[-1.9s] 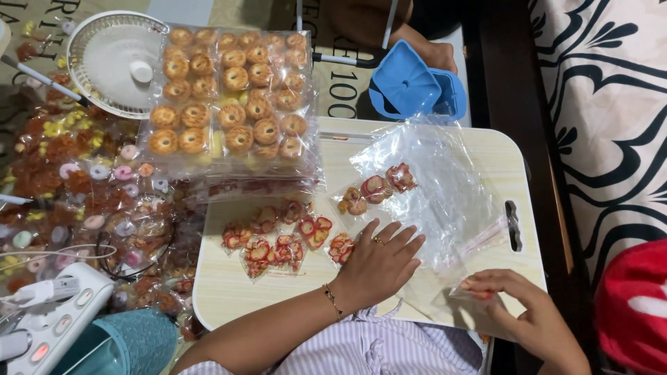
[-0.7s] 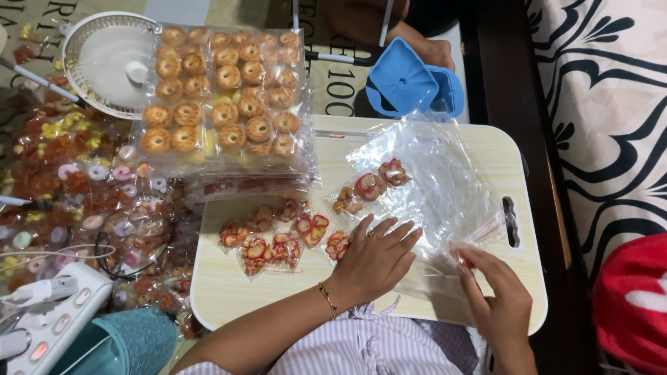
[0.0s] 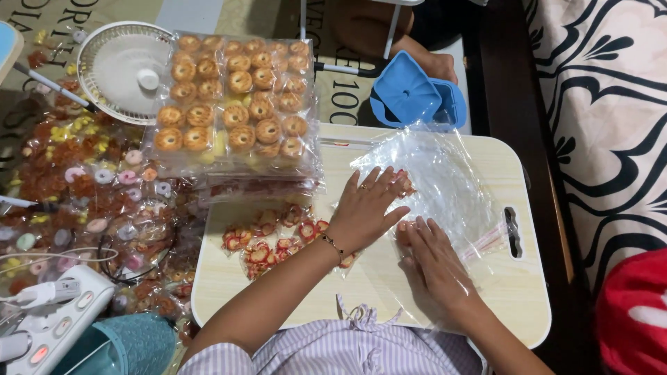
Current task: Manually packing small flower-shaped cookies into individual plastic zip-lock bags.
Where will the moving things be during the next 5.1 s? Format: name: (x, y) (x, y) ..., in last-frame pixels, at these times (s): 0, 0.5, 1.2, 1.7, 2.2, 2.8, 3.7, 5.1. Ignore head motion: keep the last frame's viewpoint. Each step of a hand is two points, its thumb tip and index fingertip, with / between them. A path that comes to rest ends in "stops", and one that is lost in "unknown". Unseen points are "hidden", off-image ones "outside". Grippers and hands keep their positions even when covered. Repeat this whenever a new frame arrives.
small packet of red-edged flower cookies: (404, 230) (401, 222) (402, 215) (403, 213) (405, 211) (402, 193) (405, 197) (405, 187)
left hand: (405, 210)/(401, 176) (406, 212)/(400, 181) (394, 196)/(396, 176) (386, 212)/(388, 190) (435, 273)/(441, 271) (392, 198)/(390, 178) (393, 192)/(393, 176) (392, 196)/(398, 179)
right hand: (404, 262)/(405, 224) (395, 247)/(392, 229) (394, 240)/(393, 226) (397, 236)/(397, 223) (397, 257)/(396, 245) (387, 224)/(387, 200) (397, 216)/(399, 211) (393, 222)/(399, 196)

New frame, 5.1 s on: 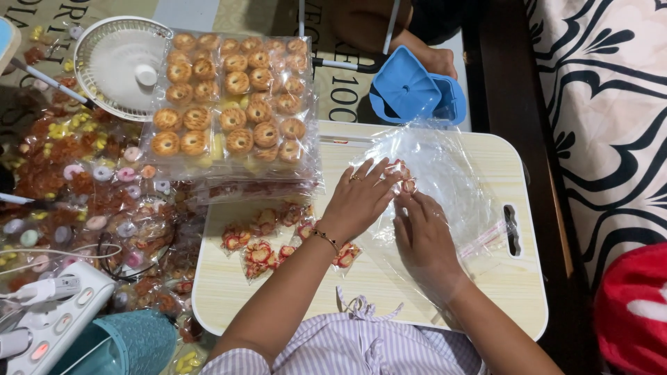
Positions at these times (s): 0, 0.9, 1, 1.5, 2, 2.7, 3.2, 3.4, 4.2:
left hand: (392, 193)/(399, 176) (395, 202)/(400, 184) (394, 202)/(400, 185) (394, 204)/(400, 185) (393, 205)/(399, 187) (393, 204)/(398, 186) (392, 205)/(397, 187) (393, 205)/(398, 186) (402, 213)/(402, 206)
right hand: (394, 220)/(399, 194) (389, 224)/(398, 193) (387, 224)/(398, 193) (386, 225)/(397, 193) (385, 224)/(396, 192) (385, 225)/(396, 192) (385, 227)/(397, 193) (391, 243)/(401, 203) (529, 236)/(532, 228)

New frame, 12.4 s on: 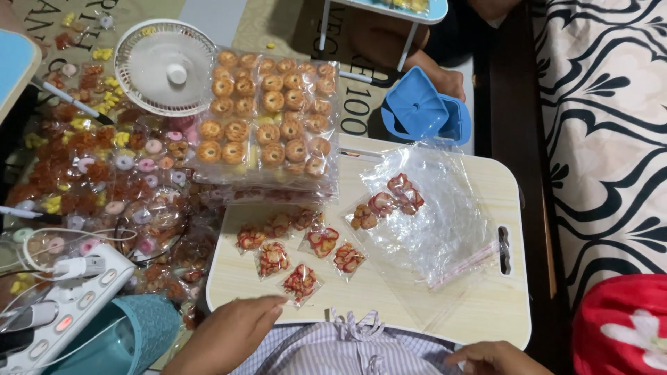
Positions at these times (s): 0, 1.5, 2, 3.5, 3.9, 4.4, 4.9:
small packet of red-edged flower cookies: (250, 239) (250, 239) (252, 234) (336, 278) (402, 269) (388, 265) (390, 273)
left hand: (274, 312)/(280, 307) (246, 242)/(239, 240) (259, 243)/(244, 230) (331, 279)/(338, 271) (395, 263)/(407, 265) (388, 274)/(391, 270) (391, 289)/(385, 281)
right hand: (467, 372)/(447, 363) (513, 277)/(517, 273) (542, 271)/(553, 258) (518, 263)/(527, 251) (412, 272)/(414, 239) (399, 276)/(394, 265) (401, 286)/(399, 278)

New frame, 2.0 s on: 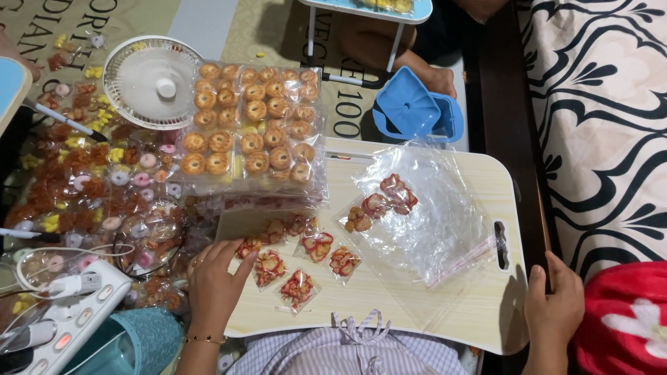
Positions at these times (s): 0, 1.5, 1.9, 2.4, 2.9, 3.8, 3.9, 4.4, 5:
small packet of red-edged flower cookies: (248, 248) (330, 289) (395, 277) (383, 273) (385, 281) (559, 268) (532, 265) (470, 257) (401, 247)
left hand: (255, 257)/(240, 245) (325, 290)/(332, 281) (387, 271)/(399, 273) (382, 282)/(385, 278) (386, 297)/(380, 290) (439, 286)/(428, 242) (431, 278)/(428, 243) (441, 274)/(444, 242) (382, 225)/(380, 197)
right hand: (539, 272)/(550, 258) (515, 265)/(524, 252) (405, 279)/(407, 246) (395, 284)/(389, 273) (397, 294)/(395, 285) (559, 276)/(575, 268) (536, 274)/(543, 262) (439, 289)/(435, 274) (411, 267)/(403, 239)

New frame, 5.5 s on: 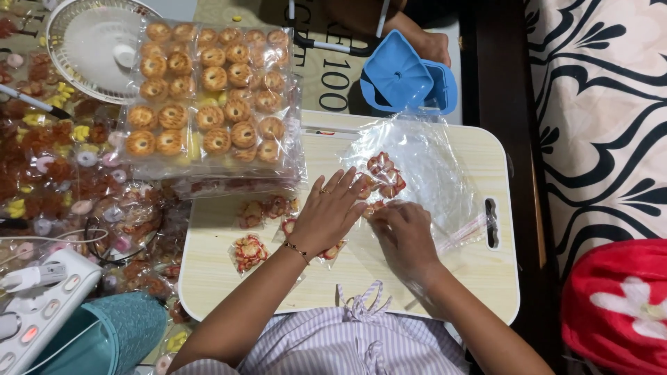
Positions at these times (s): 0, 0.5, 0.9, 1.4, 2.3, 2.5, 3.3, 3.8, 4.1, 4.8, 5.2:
small packet of red-edged flower cookies: (375, 210) (377, 204) (375, 199) (376, 198) (373, 193) stops
left hand: (364, 204)/(365, 179) (366, 207)/(362, 180) (365, 209)/(365, 185) (366, 209)/(367, 185) (366, 209)/(368, 179) (367, 210)/(372, 183) (365, 211)/(374, 183) (367, 212)/(373, 184) (366, 212)/(371, 183) (368, 215)/(369, 180) (375, 216)/(379, 196)
right hand: (374, 225)/(372, 216) (374, 220)/(374, 215) (374, 218)/(375, 204) (374, 218)/(378, 226) (366, 216)/(368, 197) (367, 216)/(365, 199) (366, 221)/(381, 186) (363, 234)/(366, 202) (361, 232)/(364, 199) (407, 275)/(406, 240) (501, 232)/(505, 234)

